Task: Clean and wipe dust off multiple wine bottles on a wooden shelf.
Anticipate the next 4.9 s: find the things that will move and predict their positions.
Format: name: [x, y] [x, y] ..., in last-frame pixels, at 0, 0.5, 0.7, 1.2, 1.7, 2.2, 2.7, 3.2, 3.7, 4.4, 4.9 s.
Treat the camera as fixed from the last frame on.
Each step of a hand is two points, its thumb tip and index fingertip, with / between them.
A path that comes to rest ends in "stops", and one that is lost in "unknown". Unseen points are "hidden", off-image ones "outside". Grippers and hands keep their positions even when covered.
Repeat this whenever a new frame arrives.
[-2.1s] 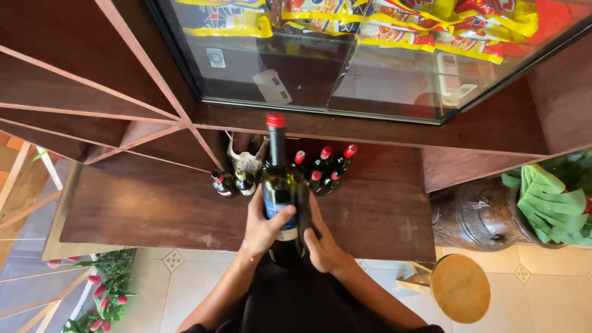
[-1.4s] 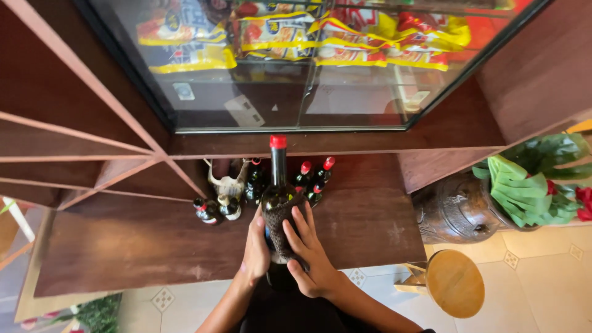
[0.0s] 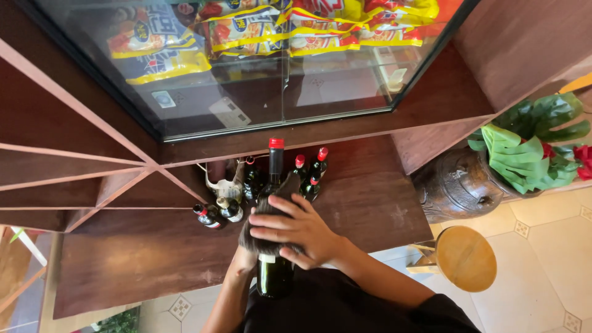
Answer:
dark wine bottle with red cap and blue label: [275, 227] [275, 232] [283, 235] [300, 211] [307, 204] [260, 201] [274, 196] [274, 200] [279, 205] [257, 202] [249, 197]
dark grey cloth: [268, 222] [285, 191] [296, 191] [314, 179] [322, 170] [300, 205] [304, 214] [297, 202] [304, 190] [310, 211] [308, 216]
left hand: [255, 216]/[276, 211] [266, 223]/[275, 210] [277, 223]/[284, 217] [310, 242]/[290, 201] [311, 241]/[303, 200] [290, 222]/[275, 204] [305, 214]/[286, 189] [306, 207]/[285, 185] [314, 215]/[297, 190] [296, 209]/[277, 186] [294, 201]/[270, 181]
right hand: [279, 251]/[255, 233] [290, 200]/[288, 175] [296, 192]/[291, 178] [317, 179]/[308, 168] [334, 165]/[313, 152] [316, 205]/[299, 193] [308, 207]/[293, 211] [306, 191]/[295, 201] [313, 184]/[292, 188] [322, 199]/[304, 196] [318, 205]/[301, 203]

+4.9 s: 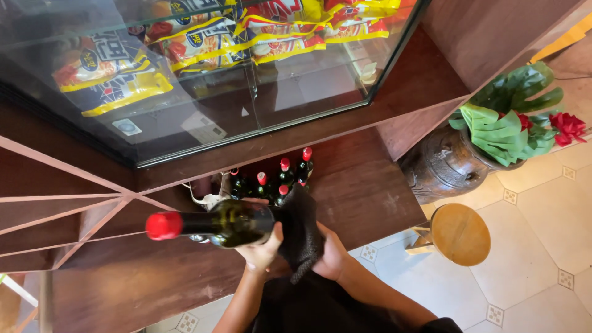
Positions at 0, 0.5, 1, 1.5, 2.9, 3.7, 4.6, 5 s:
dark wine bottle with red cap and blue label: [236, 224] [230, 225] [247, 220] [262, 230] [309, 236] [390, 248] [347, 212] [344, 199]
dark grey cloth: [300, 231] [297, 233] [296, 227] [284, 225] [333, 249] [401, 269] [361, 202] [348, 200]
left hand: [283, 222]/[256, 205] [269, 225]/[245, 211] [280, 238]/[258, 219] [292, 254]/[268, 225] [328, 264]/[309, 230] [391, 265]/[378, 240] [343, 240]/[338, 204] [344, 213]/[340, 184]
right hand: [309, 219]/[291, 219] [310, 221]/[288, 222] [312, 223]/[289, 227] [296, 220]/[273, 197] [347, 250]/[332, 227] [395, 278]/[421, 239] [358, 198]/[359, 190] [347, 194]/[359, 178]

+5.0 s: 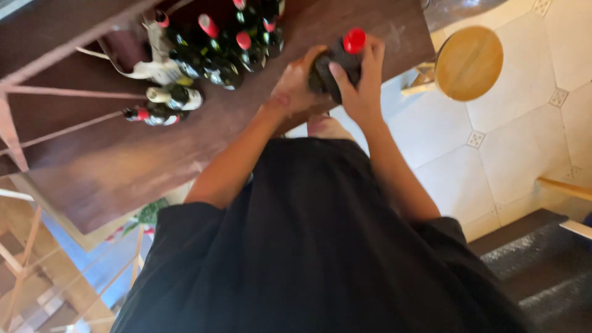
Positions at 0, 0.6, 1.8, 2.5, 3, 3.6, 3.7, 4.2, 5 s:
dark wine bottle with red cap and blue label: [333, 70] [330, 71] [318, 55] [308, 52] [313, 48] [303, 57] stops
dark grey cloth: [339, 72] [345, 65] [325, 57] [315, 58] [326, 52] [334, 61] [330, 62] [296, 60] [291, 69]
left hand: [334, 91]/[327, 45] [325, 96]/[314, 58] [302, 141]/[298, 140] [286, 130]/[284, 129] [299, 107]/[297, 105] outside outside outside [355, 280]/[412, 268]
right hand: [336, 62]/[357, 33] [339, 61]/[348, 45] [318, 54]/[326, 31] [309, 58]/[319, 31] [319, 55]/[330, 17] [324, 59]/[338, 21] [321, 60]/[333, 21] [293, 66]/[293, 36] [290, 70]/[284, 46]

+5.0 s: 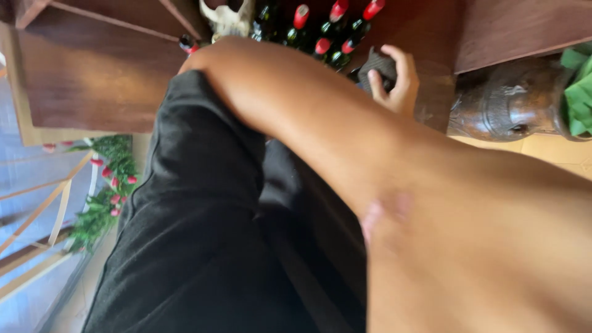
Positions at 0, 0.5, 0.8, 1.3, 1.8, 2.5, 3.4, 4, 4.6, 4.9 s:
dark wine bottle with red cap and blue label: [361, 76] [361, 76] [361, 76] [361, 76] [361, 76] [361, 76] [413, 92] [461, 118] [457, 112] [459, 107]
dark grey cloth: [376, 71] [387, 63] [382, 83] [376, 79] [365, 106] [358, 103] [401, 91] [455, 111] [446, 108] [431, 103]
left hand: [432, 210]/[470, 225] [488, 302]/[520, 309] outside [377, 170]/[398, 153] [311, 142]/[310, 138] [360, 102]/[348, 97] [402, 85]/[399, 84] [462, 106]/[456, 108] [451, 103]/[442, 102] [439, 96]/[427, 94]
right hand: [374, 72]/[385, 50] [381, 65]/[392, 46] [378, 78]/[390, 58] [373, 79]/[389, 59] [394, 87]/[371, 81] [367, 99]/[377, 89] [431, 95]/[438, 75] [484, 117]/[494, 104] [478, 117]/[490, 105] [480, 110]/[495, 100]

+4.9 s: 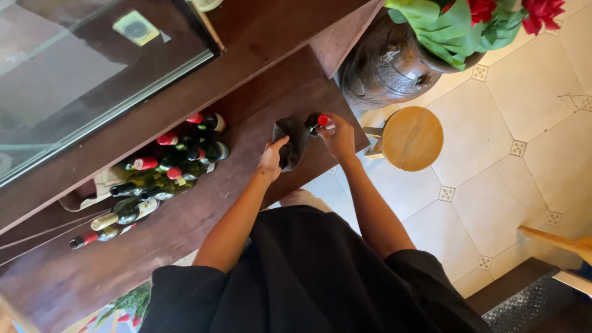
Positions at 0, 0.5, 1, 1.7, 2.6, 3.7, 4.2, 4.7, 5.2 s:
dark grey cloth: [289, 142] [266, 162] [220, 190] [211, 196] [198, 204] [220, 194] [243, 188] [255, 171] [261, 160]
left hand: [286, 137]/[283, 135] [254, 161]/[267, 156] [206, 209]/[205, 180] [175, 224]/[166, 205] [187, 217]/[179, 211] [247, 245]/[259, 225] [207, 171]/[180, 157] [211, 141]/[183, 135] [217, 141]/[204, 131]
right hand: [320, 128]/[324, 113] [281, 158]/[283, 148] [238, 174]/[244, 169] [247, 164]/[252, 165] [219, 194]/[217, 191] [261, 233]/[279, 203] [261, 205]/[273, 185] [325, 219]/[333, 201] [335, 227]/[335, 213]

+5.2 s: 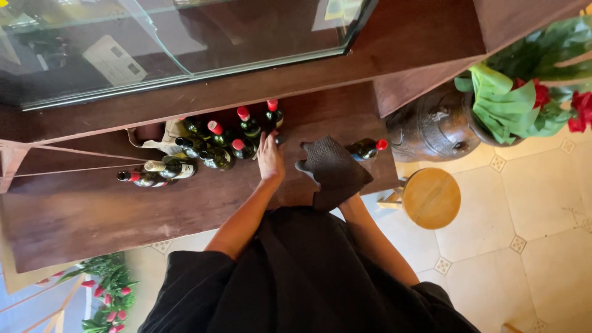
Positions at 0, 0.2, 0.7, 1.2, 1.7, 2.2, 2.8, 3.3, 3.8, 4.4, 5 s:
dark grey cloth: [333, 171] [334, 171] [307, 187] [299, 188] [304, 196] [318, 196] [255, 220] [247, 221] [247, 222] [232, 215] [226, 230]
green wine bottle with black cap and red neck band: [271, 143] [270, 155] [278, 182] [269, 181] [263, 193] [239, 192] [246, 192] [230, 199] [209, 188] [228, 206] [224, 188]
left hand: [283, 144]/[275, 132] [277, 154]/[266, 145] [270, 152]/[269, 148] [269, 178]/[251, 158] [274, 195]/[262, 175] [247, 193]/[231, 171] [238, 192]/[234, 167] [230, 205]/[221, 173] [180, 180]/[222, 173] [202, 194]/[228, 178] [200, 174]/[239, 180]
right hand: [384, 253]/[390, 239] [380, 252]/[383, 238] [342, 235]/[336, 224] [284, 177]/[277, 171] [288, 191]/[283, 184] [275, 221]/[275, 197] [256, 230]/[268, 190] [245, 227]/[259, 184] [257, 261]/[237, 237] [238, 213]/[234, 167] [237, 283]/[213, 266]

